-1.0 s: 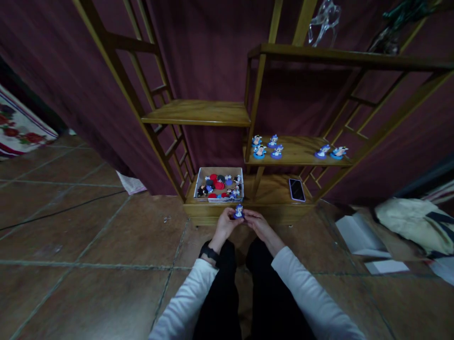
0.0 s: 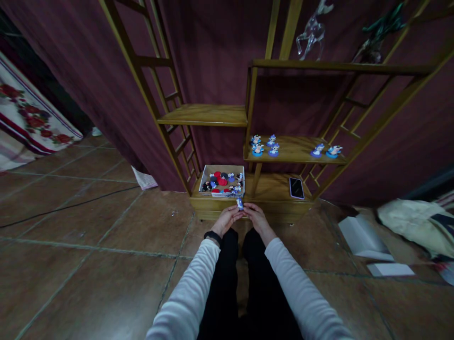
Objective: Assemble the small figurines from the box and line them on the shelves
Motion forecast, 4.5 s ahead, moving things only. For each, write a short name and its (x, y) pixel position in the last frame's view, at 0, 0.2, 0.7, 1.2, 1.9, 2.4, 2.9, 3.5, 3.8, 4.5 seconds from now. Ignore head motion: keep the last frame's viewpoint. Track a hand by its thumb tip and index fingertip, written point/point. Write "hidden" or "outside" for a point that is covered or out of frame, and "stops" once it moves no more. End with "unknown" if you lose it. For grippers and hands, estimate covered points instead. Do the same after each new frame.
purple and white figurine on round base: (240, 204) (238, 203) (237, 203) (239, 206) (246, 206) (249, 208) (249, 208) (249, 208) (264, 197) (288, 134)
right hand: (245, 209)/(245, 205) (244, 210)/(244, 205) (247, 208)/(245, 205) (247, 208)/(245, 202) (248, 207)/(248, 202) (248, 213)/(246, 204) (249, 214)/(247, 205) (250, 209)/(251, 203) (265, 197)/(266, 192) (288, 135)/(289, 129)

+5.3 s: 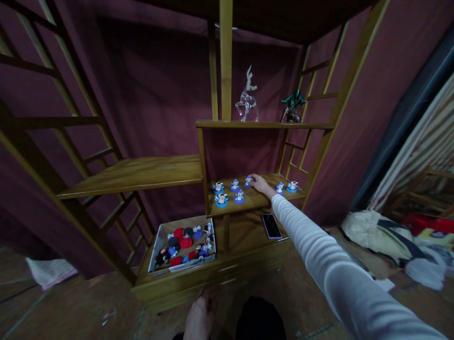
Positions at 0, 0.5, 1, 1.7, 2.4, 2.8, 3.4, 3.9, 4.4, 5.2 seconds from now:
round purple figurine base: hidden hidden hidden hidden (196, 237) (196, 237) hidden hidden (191, 232) (174, 242)
left hand: (211, 299)/(216, 286) (212, 301)/(218, 288) (208, 300)/(215, 286) (204, 295)/(208, 286) (174, 270)/(171, 265) (155, 255)/(149, 252) (144, 249)/(140, 245) (148, 246)/(144, 242) (164, 241)/(162, 237) (175, 241)/(174, 238)
right hand: (248, 184)/(248, 179) (251, 184)/(250, 180) (253, 185)/(251, 177) (251, 187)/(250, 183) (262, 196)/(263, 188) (205, 246)/(200, 244) (196, 238)/(193, 236) (197, 242)/(194, 235) (193, 230)/(191, 232) (193, 232)/(190, 231)

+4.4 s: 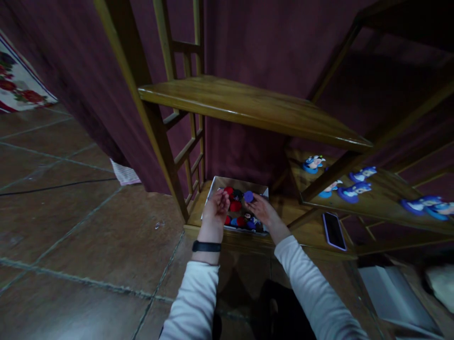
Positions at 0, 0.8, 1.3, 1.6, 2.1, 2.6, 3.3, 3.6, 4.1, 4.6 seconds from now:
round purple figurine base: (248, 196) (232, 201) (227, 198) (235, 201) hidden hidden hidden hidden (253, 212) hidden
left hand: (223, 197)/(223, 191) (233, 200)/(232, 197) (223, 195)/(227, 193) (233, 200)/(235, 197) (253, 207)/(253, 206) (254, 206)/(256, 206) (251, 208)/(253, 209) (251, 210)/(252, 212) (251, 212)/(249, 212) (255, 212)/(250, 214)
right hand: (252, 196)/(247, 196) (248, 197)/(244, 194) (250, 198)/(246, 194) (255, 201)/(256, 197) (258, 208)/(261, 204) (260, 208)/(262, 204) (256, 209)/(259, 204) (255, 211)/(258, 205) (257, 213)/(255, 204) (256, 213)/(253, 203)

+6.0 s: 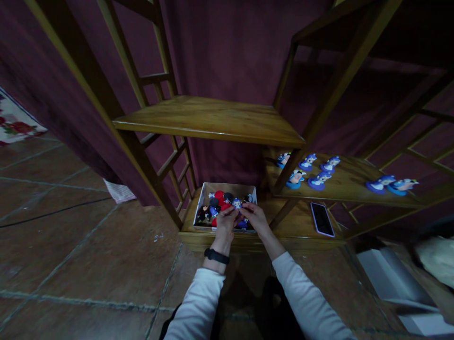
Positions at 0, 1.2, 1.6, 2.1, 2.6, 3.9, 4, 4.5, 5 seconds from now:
purple and white figurine body: (238, 203) (239, 208) (250, 240) (267, 279) (269, 279) (261, 275) (260, 275) (262, 278) (269, 279)
round purple figurine base: (237, 207) (239, 214) (250, 249) (263, 283) (274, 283) (263, 288) (261, 288) (263, 288) (264, 281)
left hand: (240, 209)/(236, 208) (238, 212)/(236, 211) (248, 244)/(246, 241) (264, 282)/(260, 271) (268, 288)/(263, 273) (255, 278)/(256, 277) (255, 278)/(256, 276) (260, 280)/(257, 277) (267, 286)/(261, 278)
right hand: (240, 209)/(240, 208) (246, 212)/(242, 209) (259, 246)/(253, 240) (271, 297)/(264, 271) (276, 295)/(269, 270) (275, 292)/(269, 284) (276, 293)/(269, 284) (277, 293)/(269, 277) (274, 290)/(268, 267)

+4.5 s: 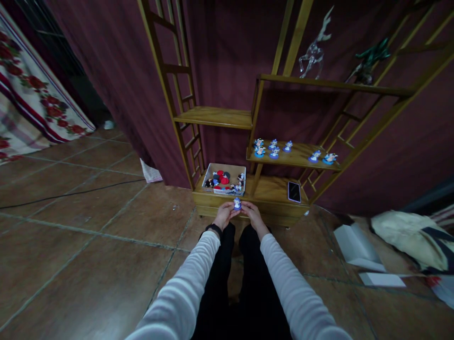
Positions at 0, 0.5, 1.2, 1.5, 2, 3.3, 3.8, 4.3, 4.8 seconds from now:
purple and white figurine body: (237, 203) (240, 204) (243, 205) (247, 204) (246, 203) (242, 201) stops
left hand: (236, 205)/(235, 204) (239, 206)/(237, 205) (242, 210)/(238, 207) (242, 214)/(242, 208) (241, 214)/(247, 202) (245, 206)/(242, 202) (245, 207)/(244, 203) (245, 206)/(241, 201) (243, 205)/(240, 204)
right hand: (242, 206)/(241, 203) (242, 207)/(241, 201) (243, 207)/(244, 201) (245, 207)/(246, 201) (250, 206)/(250, 201) (246, 204)/(245, 203) stops

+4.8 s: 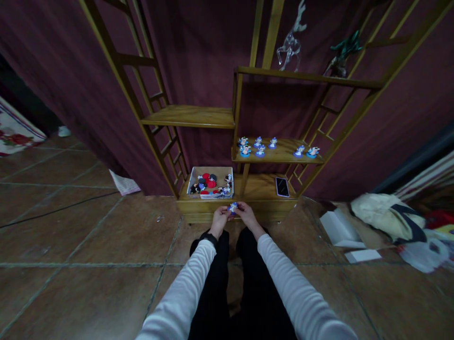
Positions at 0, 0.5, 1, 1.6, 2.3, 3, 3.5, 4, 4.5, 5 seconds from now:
purple and white figurine body: (233, 208) (232, 208) (237, 205) (286, 148) stops
round purple figurine base: (231, 212) (230, 212) (235, 210) (282, 153) (286, 152) stops
right hand: (234, 210)/(235, 205) (233, 210)/(233, 205) (238, 208)/(238, 204) (288, 149)/(288, 143) (287, 145)/(284, 139) (288, 145)/(285, 144) (300, 151)/(295, 148) (301, 151)/(296, 149) (293, 144)/(290, 140) (288, 151)/(283, 148)

